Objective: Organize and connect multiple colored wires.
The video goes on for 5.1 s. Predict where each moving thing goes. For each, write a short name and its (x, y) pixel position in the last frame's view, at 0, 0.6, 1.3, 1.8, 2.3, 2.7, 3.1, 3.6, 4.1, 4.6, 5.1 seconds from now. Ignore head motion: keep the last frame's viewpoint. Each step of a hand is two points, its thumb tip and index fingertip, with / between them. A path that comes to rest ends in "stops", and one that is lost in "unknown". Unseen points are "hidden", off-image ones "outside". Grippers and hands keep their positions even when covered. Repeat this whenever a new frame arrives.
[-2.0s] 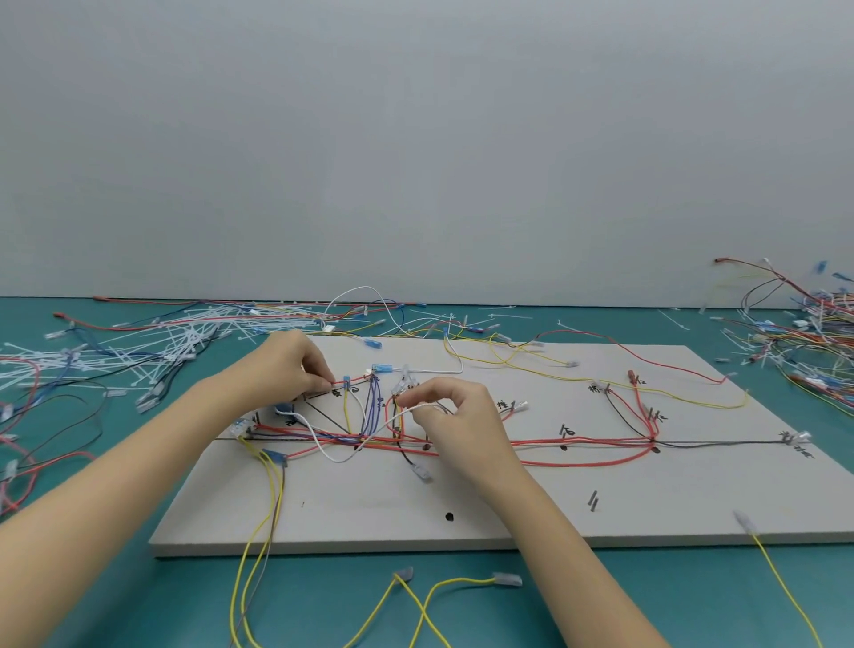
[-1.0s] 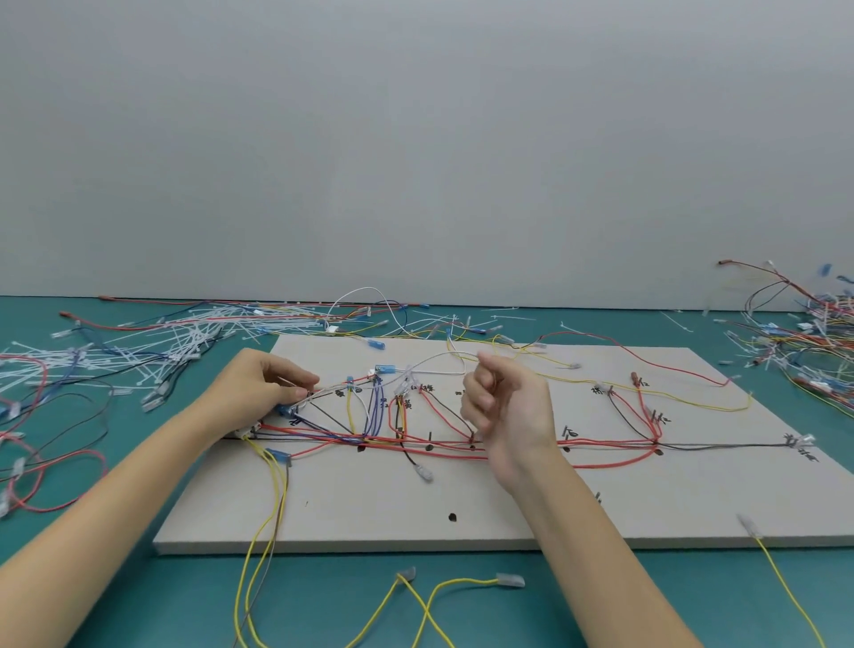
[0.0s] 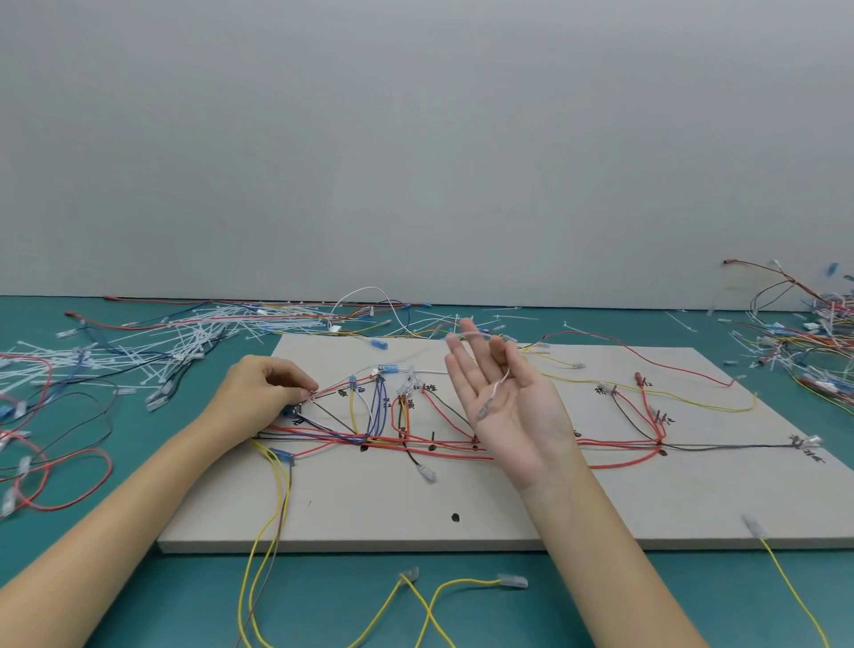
white wire: (416, 358) (399, 449) (446, 458) (465, 449) (479, 445) stops
left hand: (304, 393)/(317, 388) (300, 393)/(320, 391) (436, 454)/(445, 454) (448, 462)/(461, 448) (458, 482)/(470, 428) (459, 482)/(470, 428) (458, 483)/(470, 430) (460, 483)/(470, 428) (459, 483)/(469, 428) (464, 491)/(474, 428) (467, 493)/(474, 432)
right hand: (501, 339)/(490, 343) (438, 411)/(456, 430) (481, 407)/(490, 426) (529, 418)/(530, 439) (528, 418)/(556, 431) (568, 430)/(571, 425) (564, 429)/(602, 433) (598, 439)/(587, 436) (577, 414)/(572, 411) (598, 424)/(584, 421) (600, 423)/(579, 417)

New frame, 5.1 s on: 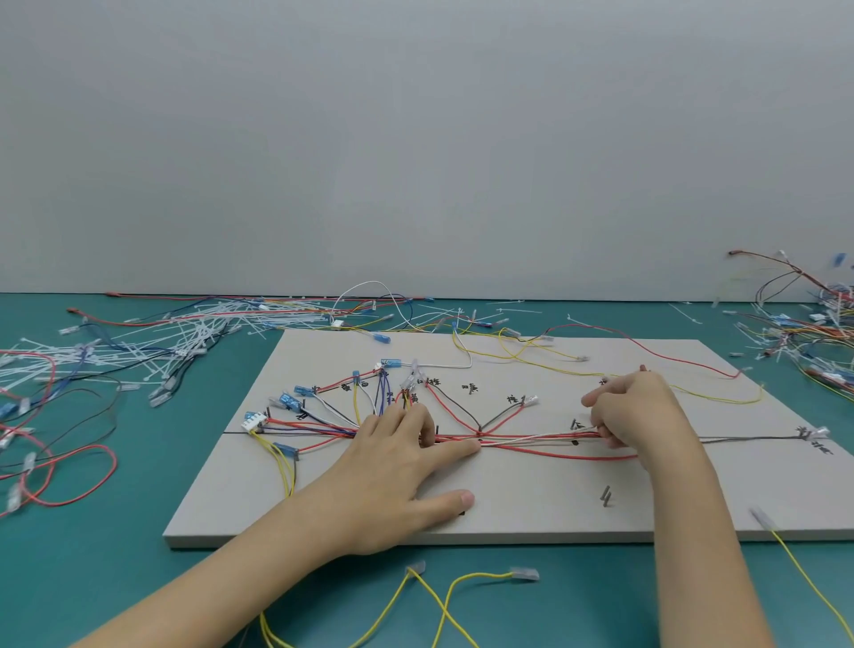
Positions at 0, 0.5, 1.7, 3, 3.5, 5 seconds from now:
white wire: (487, 442) (486, 443) (486, 443) (484, 442) (481, 441) (458, 437)
long yellow wire: (382, 612) (382, 612) (382, 612) (382, 612) (382, 612) (430, 468)
left hand: (472, 486)/(478, 425) (472, 487)/(479, 425) (471, 487)/(479, 424) (471, 487)/(477, 423) (462, 476)/(474, 433) (327, 348)/(300, 373)
right hand: (605, 416)/(583, 410) (571, 410)/(566, 404) (559, 407)/(562, 407) (580, 425)/(580, 429) (587, 428)/(603, 436) (487, 344)/(469, 370)

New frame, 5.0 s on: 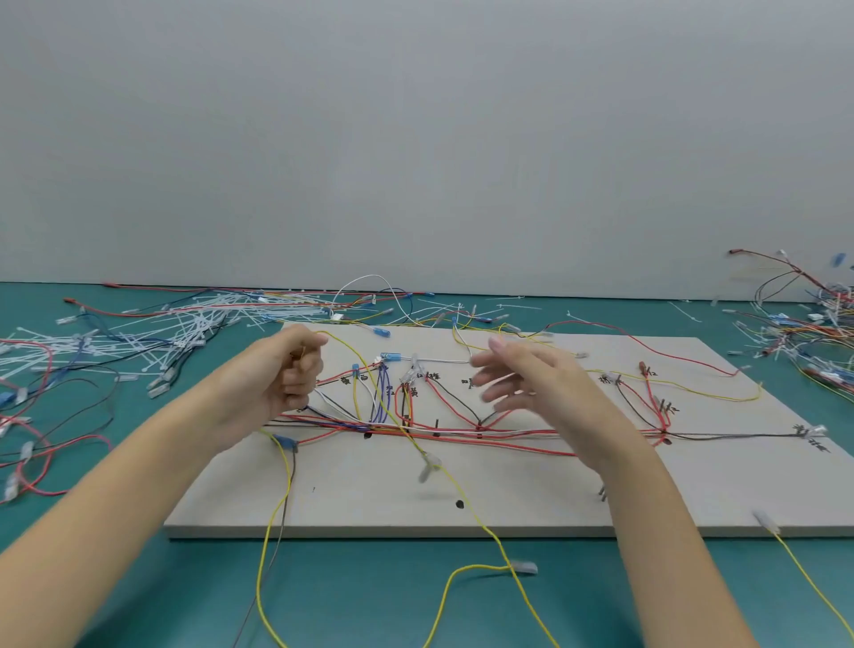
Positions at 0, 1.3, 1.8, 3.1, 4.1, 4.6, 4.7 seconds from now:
long yellow wire: (430, 461) (555, 472) (552, 473) (527, 451) (695, 509) (707, 530) (708, 533)
left hand: (328, 341)/(300, 365) (395, 427)/(402, 436) (441, 453)/(446, 428) (496, 482)/(487, 420) stops
right hand: (488, 338)/(470, 364) (525, 417)/(525, 423) (514, 413)/(530, 415) (497, 366)/(485, 378) (449, 358)/(449, 332) (454, 366)/(440, 363) (453, 370)/(439, 372)

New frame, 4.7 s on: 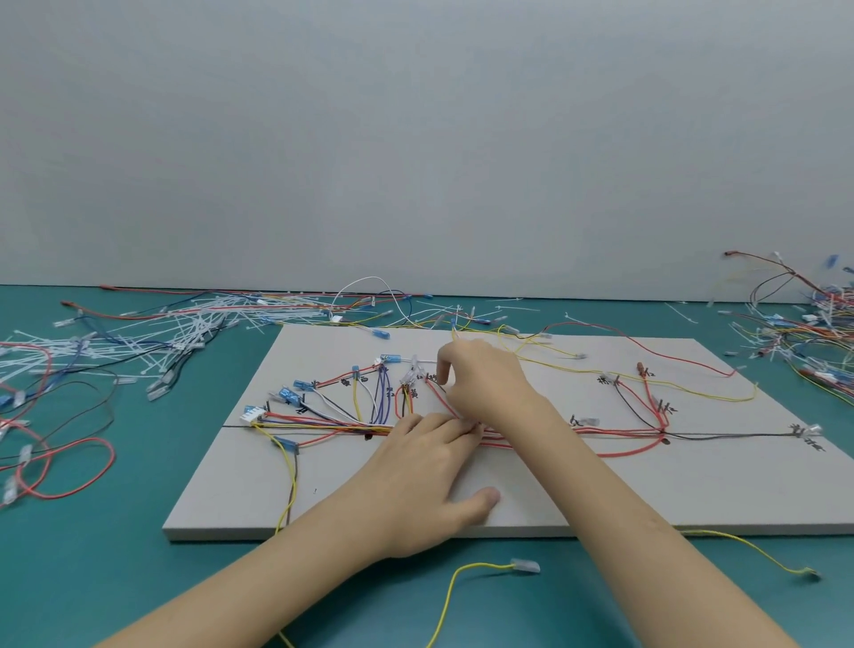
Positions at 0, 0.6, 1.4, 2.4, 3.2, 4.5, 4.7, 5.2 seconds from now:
long yellow wire: (707, 532) (710, 585) (476, 414) (536, 429) (539, 429) (509, 411) (529, 387) (552, 382)
white wiring board: (512, 430) (512, 430) (512, 430) (512, 430) (512, 430) (426, 427) stops
left hand: (497, 484)/(489, 419) (447, 423)/(443, 394) (456, 438)/(483, 405) (480, 452)/(486, 408) (488, 421)/(482, 424) (483, 415)/(480, 420) (509, 407)/(482, 422) (533, 404)/(511, 414)
right hand: (453, 372)/(439, 374) (474, 402)/(455, 398) (502, 434)/(475, 444) (568, 428)/(574, 418) (569, 426)/(564, 426) (539, 406)/(513, 405) (579, 371)/(563, 384) (608, 348)/(578, 335)

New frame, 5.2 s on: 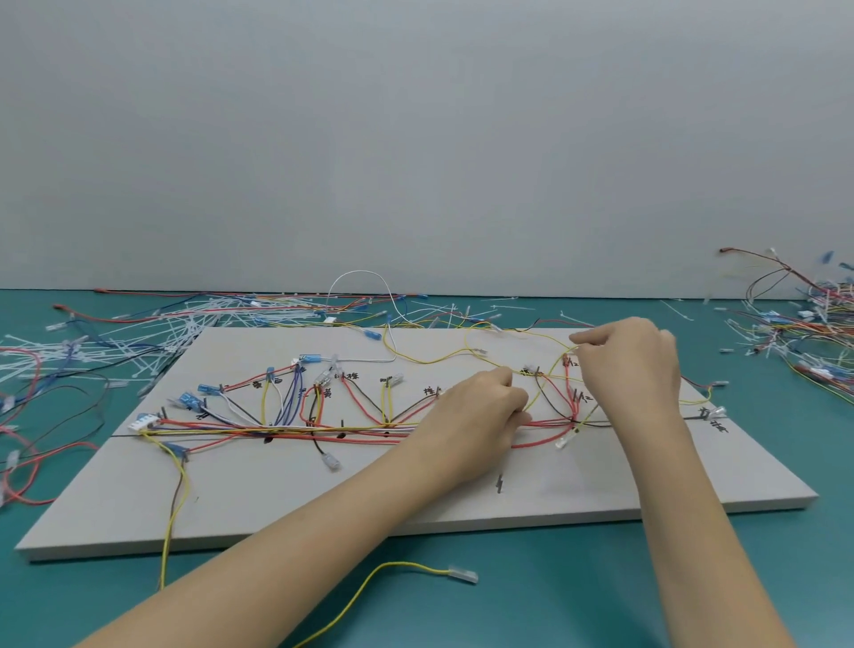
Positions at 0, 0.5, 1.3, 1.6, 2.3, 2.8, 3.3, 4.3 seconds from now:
long yellow wire: (544, 381) (567, 356) (563, 385) (599, 390) (600, 405) (601, 407) (600, 413) (603, 418)
left hand: (526, 403)/(504, 413) (558, 390)/(547, 408) (572, 390)/(562, 430) (583, 406)/(563, 432) (578, 409)/(568, 418) (566, 408)/(565, 408) (560, 402)/(567, 397) (569, 409)/(576, 409)
right hand: (601, 346)/(571, 333) (573, 363)/(566, 347) (600, 343)/(577, 344) (651, 356)/(633, 352) (655, 408)/(653, 390) (688, 407)/(678, 388) (722, 400)/(690, 381) (669, 394)/(658, 379)

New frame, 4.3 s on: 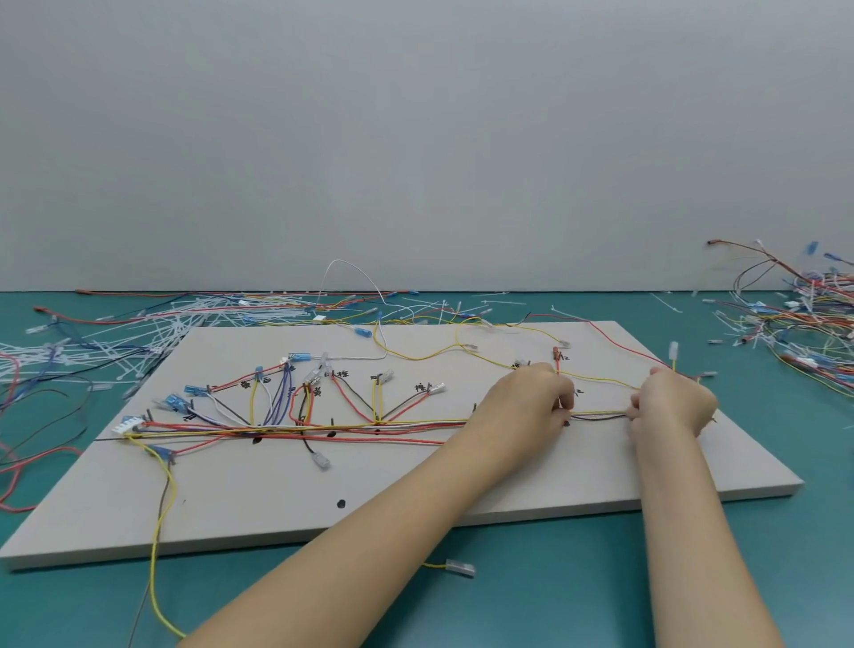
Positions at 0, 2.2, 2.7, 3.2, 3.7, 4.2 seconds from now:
long yellow wire: (594, 412) hidden hidden (484, 419) stops
right hand: (658, 386)/(647, 371) (559, 320)/(538, 319) (545, 334)/(521, 334) (551, 329)/(528, 326) (499, 367)/(479, 373) (494, 376)/(477, 385)

